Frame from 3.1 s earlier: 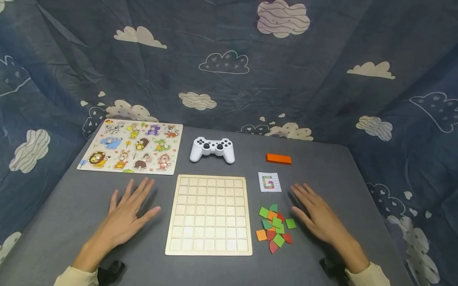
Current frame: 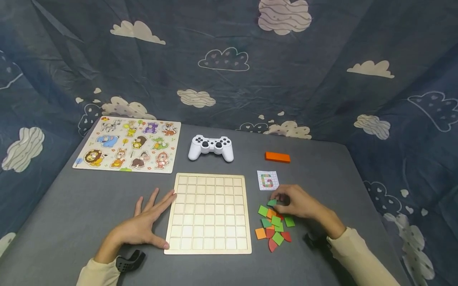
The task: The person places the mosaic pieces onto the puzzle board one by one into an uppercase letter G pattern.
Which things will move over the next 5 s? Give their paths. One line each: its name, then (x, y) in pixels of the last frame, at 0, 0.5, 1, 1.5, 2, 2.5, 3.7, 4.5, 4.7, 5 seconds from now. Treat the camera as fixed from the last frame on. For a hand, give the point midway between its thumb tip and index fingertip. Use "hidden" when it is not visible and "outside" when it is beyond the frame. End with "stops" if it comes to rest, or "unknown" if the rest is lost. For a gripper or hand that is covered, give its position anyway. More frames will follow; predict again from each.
dark green quarter-circle tile: (272, 203) (257, 196) (234, 190) (206, 187) (192, 188) stops
right hand: (279, 204) (264, 197) (242, 190) (214, 186) (201, 186) (198, 189) (212, 186) (272, 203) (277, 209) (276, 220)

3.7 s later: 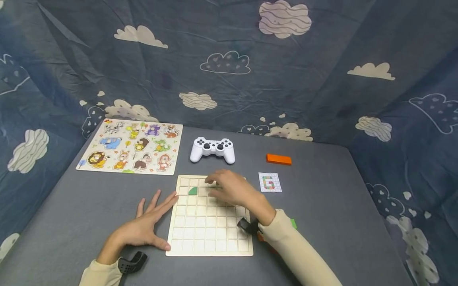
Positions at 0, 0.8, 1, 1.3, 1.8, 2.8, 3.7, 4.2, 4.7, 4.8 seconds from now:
light green square tile: (278, 223) (278, 223) (278, 223) (278, 223) (278, 222) (275, 218) (248, 203) (228, 196) (209, 191) (207, 191)
right hand: (214, 187) (274, 204) (279, 211) (278, 222) (277, 223) (277, 218) (251, 204) (231, 197) (212, 191) (210, 191)

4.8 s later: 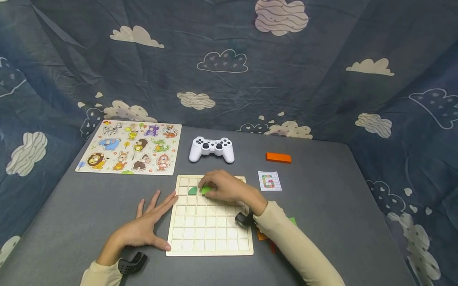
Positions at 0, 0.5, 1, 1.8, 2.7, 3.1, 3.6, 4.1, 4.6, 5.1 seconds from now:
orange square tile: (273, 215) (273, 215) (273, 215) (273, 215) (273, 215) (273, 215) (273, 214) (275, 212) (273, 208) (263, 204)
right hand: (210, 190) (206, 191) (205, 191) (212, 189) (262, 208) (273, 212) (275, 212) (276, 211) (275, 208) (266, 205)

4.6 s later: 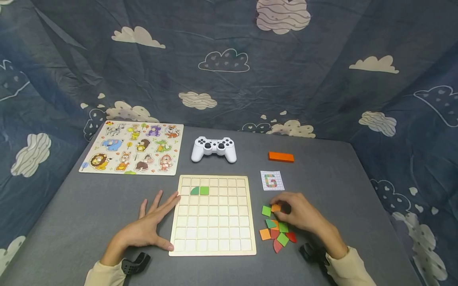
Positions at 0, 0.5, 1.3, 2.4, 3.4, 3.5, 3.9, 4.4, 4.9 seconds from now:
orange square tile: (276, 208) (265, 204) (240, 197) (216, 191) stops
right hand: (278, 208) (268, 205) (244, 197) (220, 191) (217, 191) (218, 191) (228, 193) (249, 207) (267, 221)

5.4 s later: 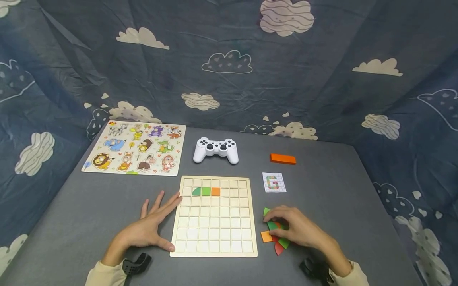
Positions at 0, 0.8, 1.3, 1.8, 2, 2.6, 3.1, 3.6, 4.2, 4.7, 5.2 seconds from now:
dark green quarter-circle tile: (272, 226) (272, 226) (269, 224) (258, 211) (253, 206) (238, 197) (229, 192) (225, 192) stops
right hand: (272, 227) (274, 227) (272, 223) (261, 211) (255, 207) (240, 198) (232, 193) (229, 192) (227, 193) (230, 192) (250, 198)

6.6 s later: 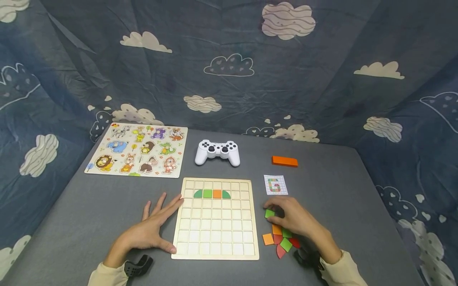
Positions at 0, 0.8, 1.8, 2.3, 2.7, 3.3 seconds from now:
light green square tile: (270, 214) (256, 208) (218, 204) (200, 203) (196, 203) (196, 203)
right hand: (271, 214) (259, 209) (222, 204) (205, 203) stops

